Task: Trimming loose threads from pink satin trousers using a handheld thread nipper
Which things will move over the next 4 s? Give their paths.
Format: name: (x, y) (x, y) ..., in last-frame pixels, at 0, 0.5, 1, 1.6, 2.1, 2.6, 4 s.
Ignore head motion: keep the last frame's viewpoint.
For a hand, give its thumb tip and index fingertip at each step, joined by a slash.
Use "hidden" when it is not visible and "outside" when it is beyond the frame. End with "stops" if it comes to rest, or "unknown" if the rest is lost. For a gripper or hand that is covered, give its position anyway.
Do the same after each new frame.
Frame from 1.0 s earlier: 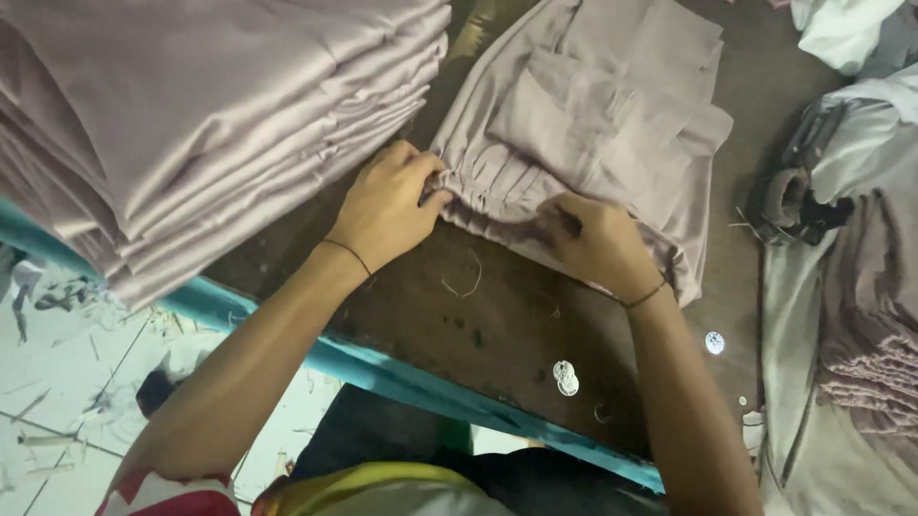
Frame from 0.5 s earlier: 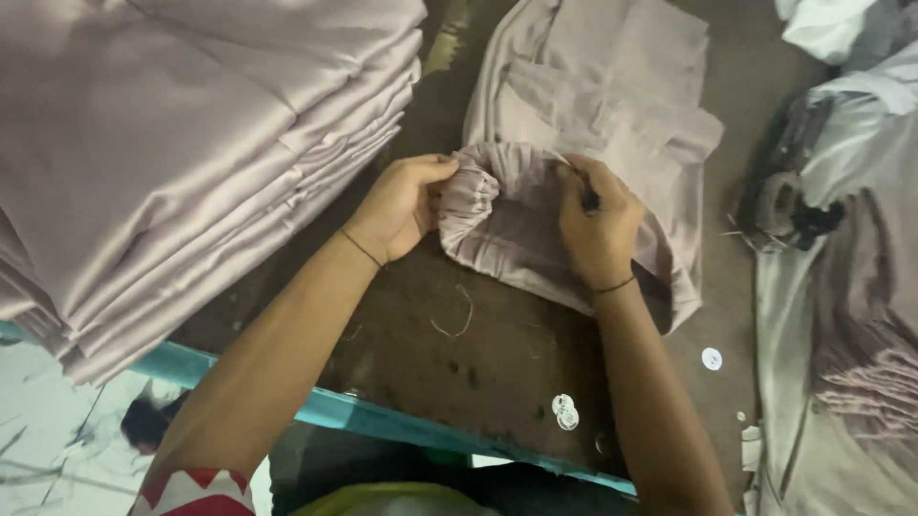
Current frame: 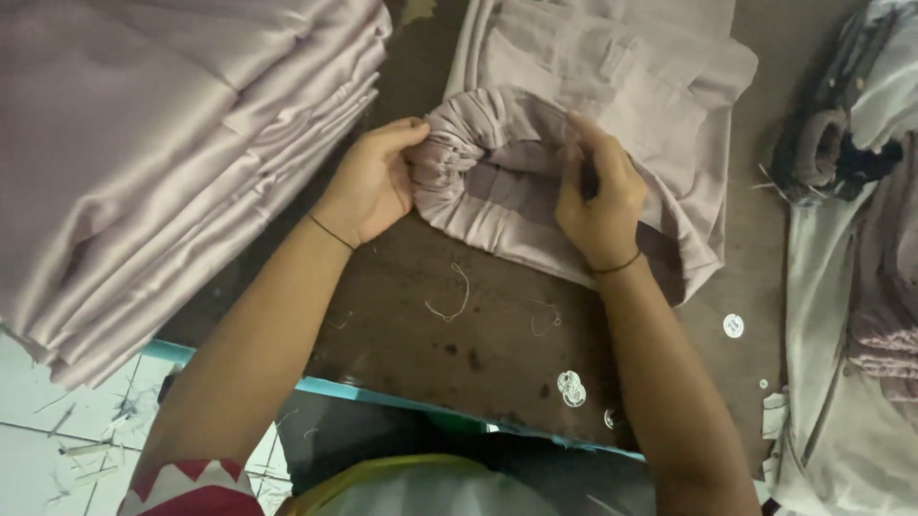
pink satin trousers: (588, 122) (586, 129) (593, 121) (606, 141) (598, 125) (601, 141) (584, 118)
small black thread nipper: (587, 173) (592, 171) (607, 175) (743, 275) (743, 270) hidden (697, 111)
left hand: (424, 132)/(426, 132) (422, 131)/(425, 132) (448, 146)/(450, 136) (393, 159)/(401, 135) (400, 166)/(419, 135) (395, 253)/(413, 220) (513, 59)/(524, 2)
right hand: (572, 149)/(570, 116) (573, 146)/(562, 124) (595, 145)/(583, 123) (704, 275)/(729, 222) (718, 298)/(733, 230) (699, 346)/(713, 309) (670, 132)/(684, 104)

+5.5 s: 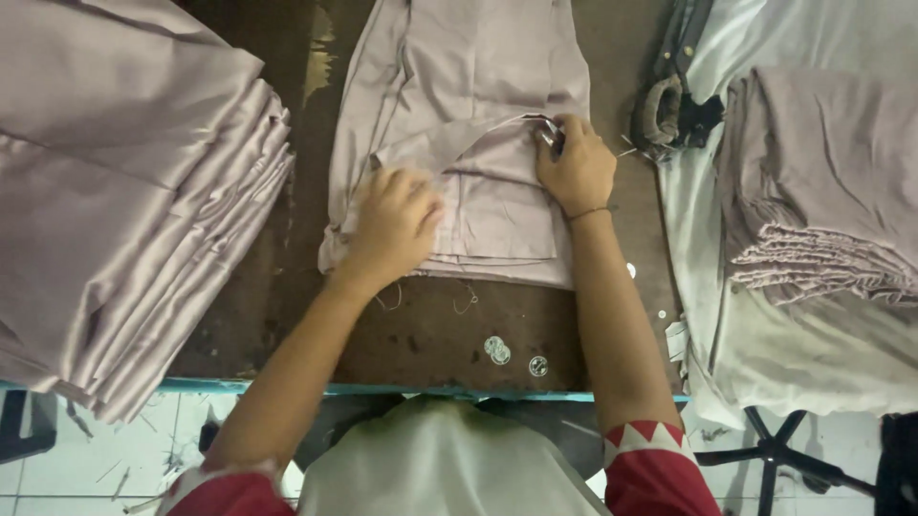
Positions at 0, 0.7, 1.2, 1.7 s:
small black thread nipper: (552, 136) (557, 133) (602, 226) (634, 290)
left hand: (440, 215)/(433, 209) (435, 196)/(412, 148) (381, 236)/(377, 225) (394, 337)/(392, 297)
right hand: (541, 140)/(559, 122) (553, 138)/(561, 108) (580, 218)/(577, 205) (615, 289)/(627, 274)

